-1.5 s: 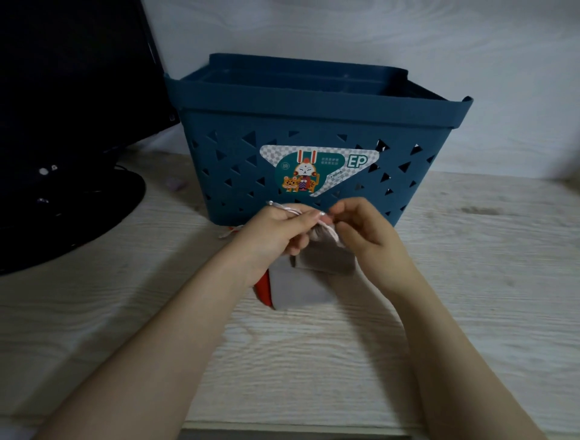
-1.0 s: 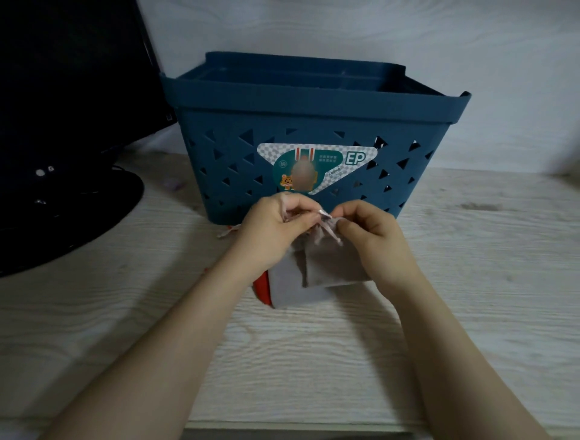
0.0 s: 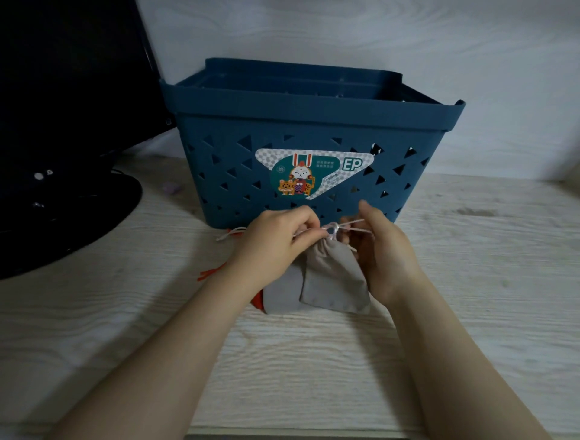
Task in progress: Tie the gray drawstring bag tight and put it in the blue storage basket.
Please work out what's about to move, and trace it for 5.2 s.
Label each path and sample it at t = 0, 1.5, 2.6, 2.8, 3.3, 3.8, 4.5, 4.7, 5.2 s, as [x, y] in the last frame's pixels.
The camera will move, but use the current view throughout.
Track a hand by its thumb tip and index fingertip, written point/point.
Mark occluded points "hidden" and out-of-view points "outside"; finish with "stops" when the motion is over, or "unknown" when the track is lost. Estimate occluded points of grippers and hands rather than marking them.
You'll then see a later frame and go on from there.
gray drawstring bag: [334, 277] [339, 268] [334, 262] [328, 266] [326, 261] [329, 244] [337, 241] [335, 239] [335, 236]
left hand: [324, 230]/[313, 231] [329, 220]/[335, 234] [311, 208]/[309, 228] [316, 221]/[318, 240] [318, 216]/[315, 237] [309, 214]/[316, 235] [316, 229]/[321, 231] [313, 232]/[318, 231] [315, 224]/[319, 220]
right hand: [353, 203]/[344, 228] [337, 205]/[328, 201] [330, 217]/[331, 178] [328, 222]/[312, 197] [322, 220]/[318, 218] [335, 212]/[340, 202] [324, 229]/[317, 218] [320, 233]/[313, 229] [319, 224]/[319, 235]

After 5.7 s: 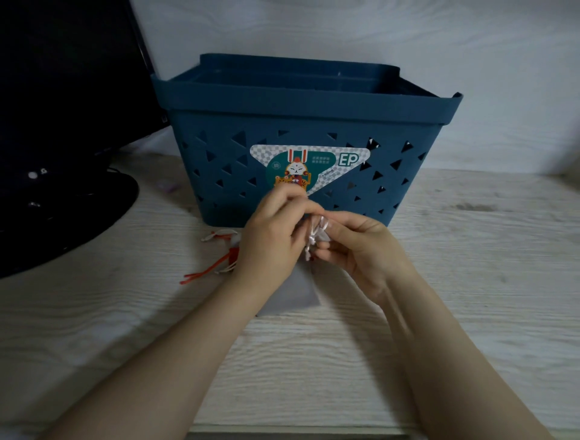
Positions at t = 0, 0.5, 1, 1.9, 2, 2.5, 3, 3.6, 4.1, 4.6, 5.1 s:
gray drawstring bag: [319, 233] [334, 222] [322, 231] [355, 131] [374, 89] [334, 63] hidden hidden hidden hidden hidden
gray drawstring bag: [291, 286] [291, 286] [291, 286] [291, 286] [291, 286] [291, 286] [291, 286] [282, 286] [352, 250] [331, 249] [323, 220]
left hand: [309, 213]/[316, 207] [326, 216]/[337, 221] [309, 206]/[326, 213] [360, 153]/[350, 172] [389, 120]/[386, 138] [331, 43]/[333, 44] [294, 207]/[294, 214] [279, 253]/[271, 247] [329, 212]/[319, 206] [307, 199]/[294, 219] [268, 177]/[270, 194]
right hand: [318, 224]/[309, 219] [339, 212]/[334, 212] [322, 216]/[320, 226] [384, 103]/[392, 123] [402, 60]/[408, 81] [413, 20]/[405, 19] [334, 154]/[324, 164] [302, 247]/[288, 240] [360, 204]/[363, 204] [376, 212]/[384, 232] [392, 176]/[390, 189]

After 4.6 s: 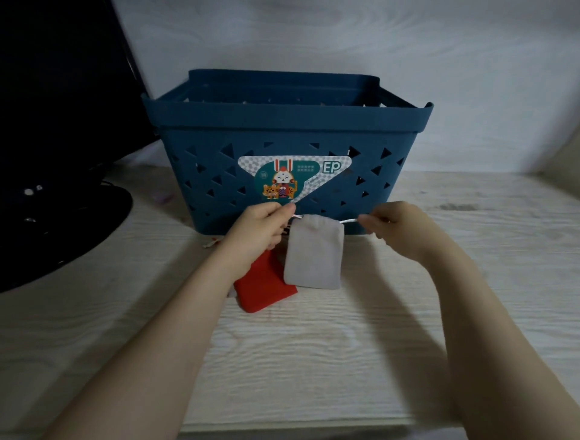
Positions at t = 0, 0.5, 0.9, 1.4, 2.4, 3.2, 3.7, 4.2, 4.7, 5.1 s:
gray drawstring bag: [314, 252] [306, 226] [302, 239] [295, 255] [303, 259] [314, 284] [301, 250] [297, 241] [293, 245] [295, 249]
left hand: [293, 205]/[281, 225] [255, 187]/[257, 202] [249, 183]/[250, 201] [283, 194]/[297, 203] [305, 226]/[307, 240] [315, 249]/[306, 258] [293, 215]/[295, 239] [293, 218]/[301, 229] [297, 218]/[298, 236] [291, 226]/[297, 224]
right hand: [360, 216]/[368, 234] [373, 181]/[369, 193] [369, 181]/[354, 189] [283, 228]/[296, 256] [315, 201]/[308, 210] [321, 195]/[312, 211] [303, 214]/[296, 213] [300, 205]/[291, 213] [303, 223]/[296, 227] [303, 231]/[296, 241]

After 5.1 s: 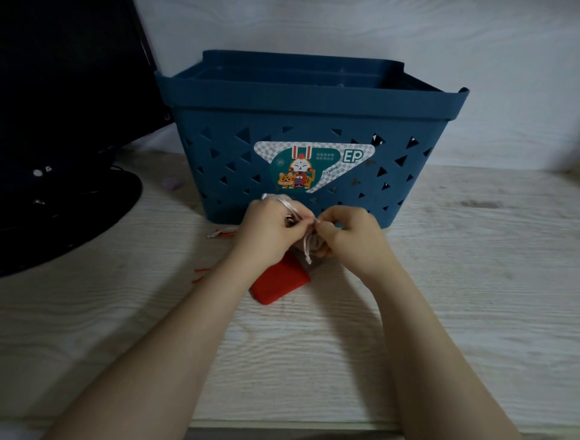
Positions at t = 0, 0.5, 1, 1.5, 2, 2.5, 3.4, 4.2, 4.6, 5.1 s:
gray drawstring bag: [314, 242] [307, 238] [321, 224] [331, 245] [320, 252] [325, 254] [308, 271] [311, 249] [315, 257] [296, 253]
left hand: [308, 218]/[314, 216] [311, 208]/[322, 192] [296, 191]/[310, 190] [296, 195]/[304, 198] [320, 200]/[317, 198] [325, 219]/[325, 223] [316, 220]/[305, 240] [310, 208]/[319, 218] [316, 221]/[320, 222] [306, 206]/[309, 205]
right hand: [320, 224]/[313, 234] [312, 220]/[307, 224] [353, 185]/[354, 210] [346, 185]/[326, 195] [321, 198]/[318, 214] [323, 200]/[312, 207] [317, 212]/[295, 193] [313, 210]/[311, 213] [321, 214]/[317, 216] [315, 214]/[312, 226]

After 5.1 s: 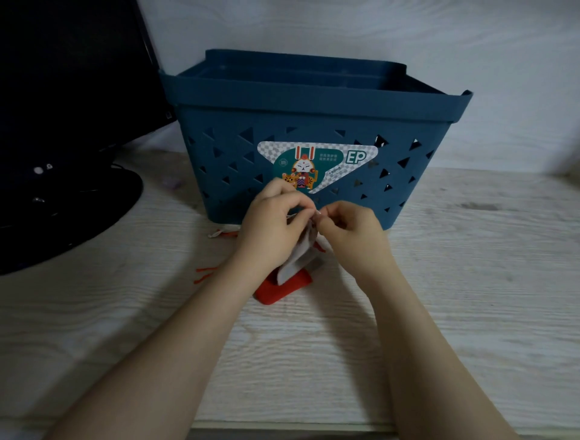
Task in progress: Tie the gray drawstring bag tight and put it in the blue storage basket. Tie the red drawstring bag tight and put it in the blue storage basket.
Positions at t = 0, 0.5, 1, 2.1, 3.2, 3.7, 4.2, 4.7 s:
gray drawstring bag: [298, 253] [308, 239] [318, 239] [305, 224] hidden hidden hidden hidden
red drawstring bag: [278, 285] [278, 285] [278, 285] [278, 285] [278, 285] [278, 285] [301, 272] [352, 224]
left hand: [309, 207]/[312, 206] [322, 204]/[318, 204] [299, 196]/[307, 203] [301, 181]/[304, 184] [316, 33]/[308, 29] [273, 231]/[268, 227] [297, 228]/[292, 223] [321, 207]/[310, 209]
right hand: [318, 215]/[315, 226] [323, 208]/[317, 212] [324, 214]/[332, 212] [320, 194]/[317, 188] [392, 36]/[386, 56] [319, 171]/[313, 180] [303, 218]/[294, 208] [358, 191]/[359, 214]

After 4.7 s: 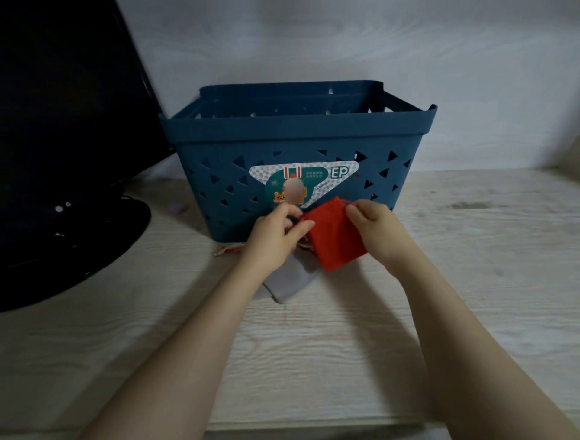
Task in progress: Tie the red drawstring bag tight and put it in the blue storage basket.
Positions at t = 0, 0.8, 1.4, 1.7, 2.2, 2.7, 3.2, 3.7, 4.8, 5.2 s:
red drawstring bag: [334, 234] [318, 235] [327, 243] [315, 264] [317, 258] [317, 259] [318, 266] [319, 255] [314, 254] [308, 251]
left hand: [312, 219]/[304, 222] [266, 203]/[261, 222] [271, 196]/[272, 217] [290, 208]/[294, 231] [321, 245]/[319, 238] [307, 230]/[305, 244] [316, 242]/[308, 261] [314, 233]/[317, 256] [312, 241]/[315, 244] [310, 226]/[310, 227]
right hand: [345, 203]/[348, 223] [371, 201]/[374, 222] [363, 197]/[352, 221] [300, 244]/[308, 259] [316, 226]/[306, 235] [329, 221]/[312, 225] [313, 242]/[289, 220] [320, 232]/[316, 224] [318, 237]/[319, 249] [320, 233]/[316, 246]

